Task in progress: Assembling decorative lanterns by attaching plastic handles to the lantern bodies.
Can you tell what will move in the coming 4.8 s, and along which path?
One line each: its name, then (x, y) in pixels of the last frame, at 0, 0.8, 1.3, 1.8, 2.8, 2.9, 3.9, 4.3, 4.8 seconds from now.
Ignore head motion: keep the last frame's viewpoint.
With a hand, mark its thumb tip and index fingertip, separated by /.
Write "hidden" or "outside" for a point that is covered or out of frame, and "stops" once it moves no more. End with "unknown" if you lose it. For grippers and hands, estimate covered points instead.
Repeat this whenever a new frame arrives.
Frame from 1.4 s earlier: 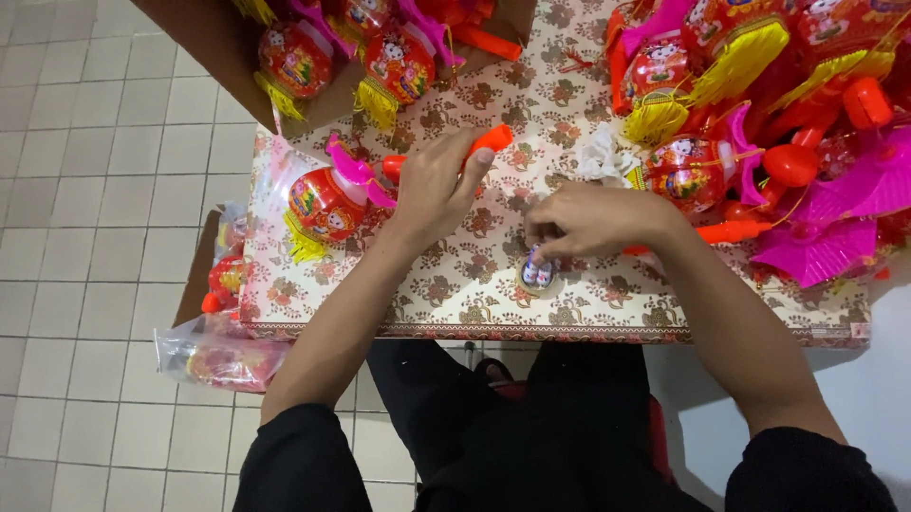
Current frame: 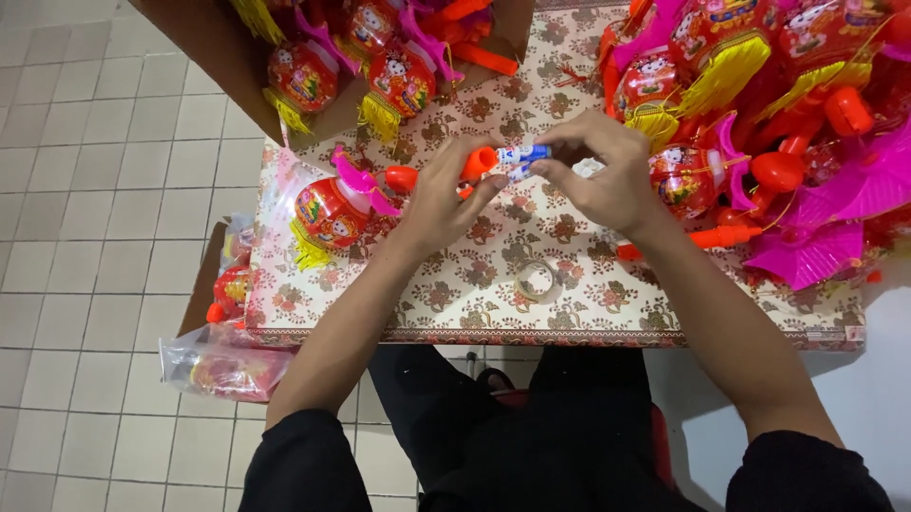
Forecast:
red plastic handle tube: (473, 166) (480, 179) (484, 173) (487, 170) (492, 174) (492, 174) (494, 177) (505, 195) (492, 182)
pair of blue and white batteries: (521, 159) (517, 184) (527, 167) (527, 165) (536, 163) (539, 160) (519, 172) hidden hidden
left hand: (504, 176)/(500, 144) (504, 182)/(507, 170) (501, 179)/(509, 161) (505, 178)/(510, 151) (512, 185)/(516, 156) (512, 185)/(516, 157) (513, 182)/(513, 157) (524, 204)/(511, 193) (509, 191)/(513, 171)
right hand: (532, 161)/(538, 144) (521, 183)/(514, 143) (536, 170)/(536, 150) (536, 163)/(541, 147) (539, 165)/(561, 156) (546, 163)/(569, 156) (516, 162)/(519, 160) (511, 181)/(497, 167) (492, 195)/(489, 156)

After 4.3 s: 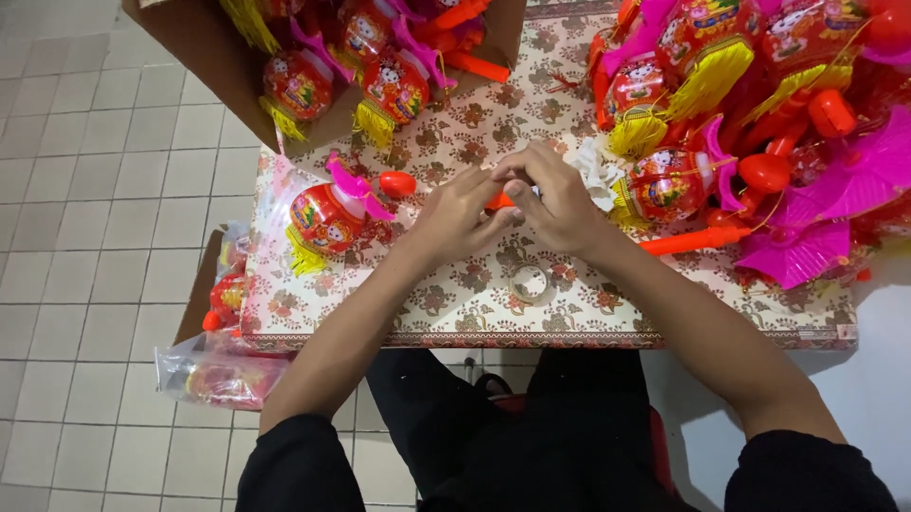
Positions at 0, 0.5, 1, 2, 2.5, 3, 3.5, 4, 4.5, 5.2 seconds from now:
red plastic handle tube: (500, 199) (486, 186) (559, 127) (505, 175) (519, 181) (524, 182) (519, 173) stops
red tapered handle cap with string: hidden hidden (458, 195) (476, 175) (485, 182) (484, 181) (481, 171) stops
left hand: (518, 208)/(506, 198) (503, 196)/(507, 176) (477, 210)/(452, 191) (485, 189)/(487, 167) (493, 194)/(493, 171) (493, 193)/(495, 171) (488, 183)/(487, 163) stops
right hand: (505, 185)/(491, 171) (486, 199)/(483, 161) (555, 127)/(547, 113) (504, 183)/(500, 164) (512, 195)/(514, 170) (511, 199)/(519, 168) (515, 188)/(518, 158) (511, 183)/(515, 152) (508, 186)/(514, 158) (507, 179)/(514, 164)

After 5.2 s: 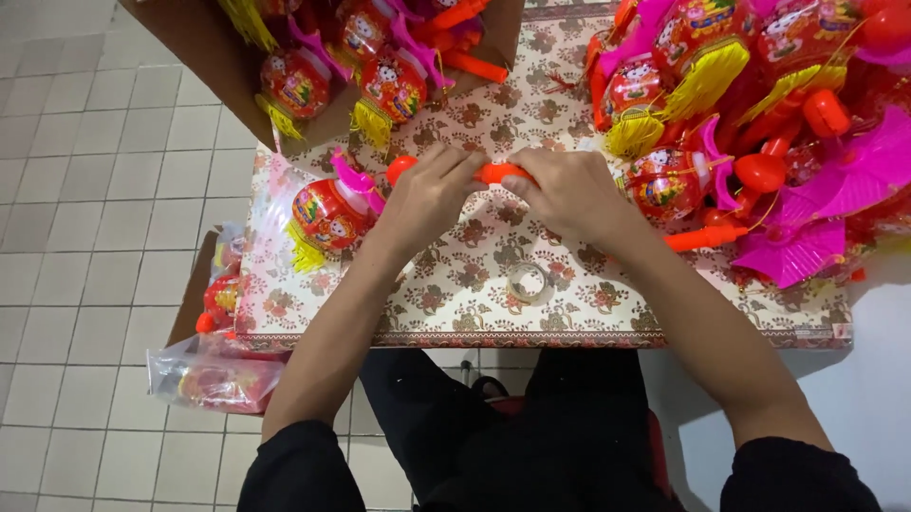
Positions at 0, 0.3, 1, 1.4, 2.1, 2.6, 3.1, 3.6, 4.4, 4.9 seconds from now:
red lantern with pink top and yellow tassel: (330, 212) (330, 212) (409, 186) (439, 146) (424, 143) (416, 138) (370, 129) (366, 153) (358, 167) (358, 167)
red plastic handle tube: (512, 174) (526, 181) (548, 132) (558, 142) (541, 144) (547, 148) (552, 139) (532, 149) (517, 173) (519, 179)
red tapered handle cap with string: (481, 174) (494, 178) (518, 108) (545, 87) (535, 105) (536, 104) (527, 106) (505, 133) (492, 164) (490, 176)
left hand: (490, 185)/(487, 163) (490, 188)/(489, 172) (426, 131)/(389, 93) (481, 175)/(430, 110) (383, 140)/(397, 100) (396, 122)/(382, 92) (399, 140)/(365, 87) (382, 149)/(368, 121) (503, 177)/(490, 135) (500, 189)/(485, 165)
right hand: (506, 180)/(513, 165) (516, 178)/(509, 181) (536, 132)/(543, 123) (564, 119)/(535, 109) (548, 143)/(524, 142) (546, 133)/(519, 133) (554, 124)/(542, 112) (529, 140)/(539, 177) (517, 166)/(519, 194) (506, 186)/(500, 167)

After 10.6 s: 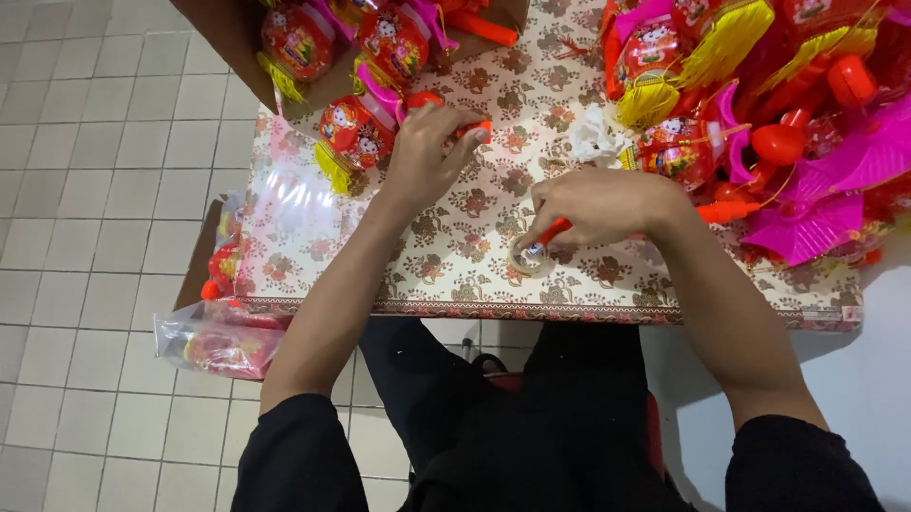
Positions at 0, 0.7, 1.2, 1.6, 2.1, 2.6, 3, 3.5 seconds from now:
red plastic handle tube: (555, 230) (561, 228) (541, 240) (555, 209) (531, 144) (527, 152) (527, 157) (527, 161)
red tapered handle cap with string: (477, 131) (478, 134) (480, 138) (478, 135) (493, 142) (489, 149) (495, 156) (498, 163)
left hand: (485, 132)/(484, 121) (485, 131)/(485, 128) (485, 133)/(485, 129) (487, 136)/(485, 128) (501, 150)/(497, 133) (506, 164)/(499, 143) (507, 165)/(511, 145) (517, 179)/(517, 149)
right hand: (555, 247)/(532, 249) (555, 252)/(549, 237) (542, 264)/(539, 247) (551, 231)/(539, 220) (513, 157)/(515, 120) (515, 165)/(510, 124) (513, 167)/(509, 129) (517, 166)/(514, 132)

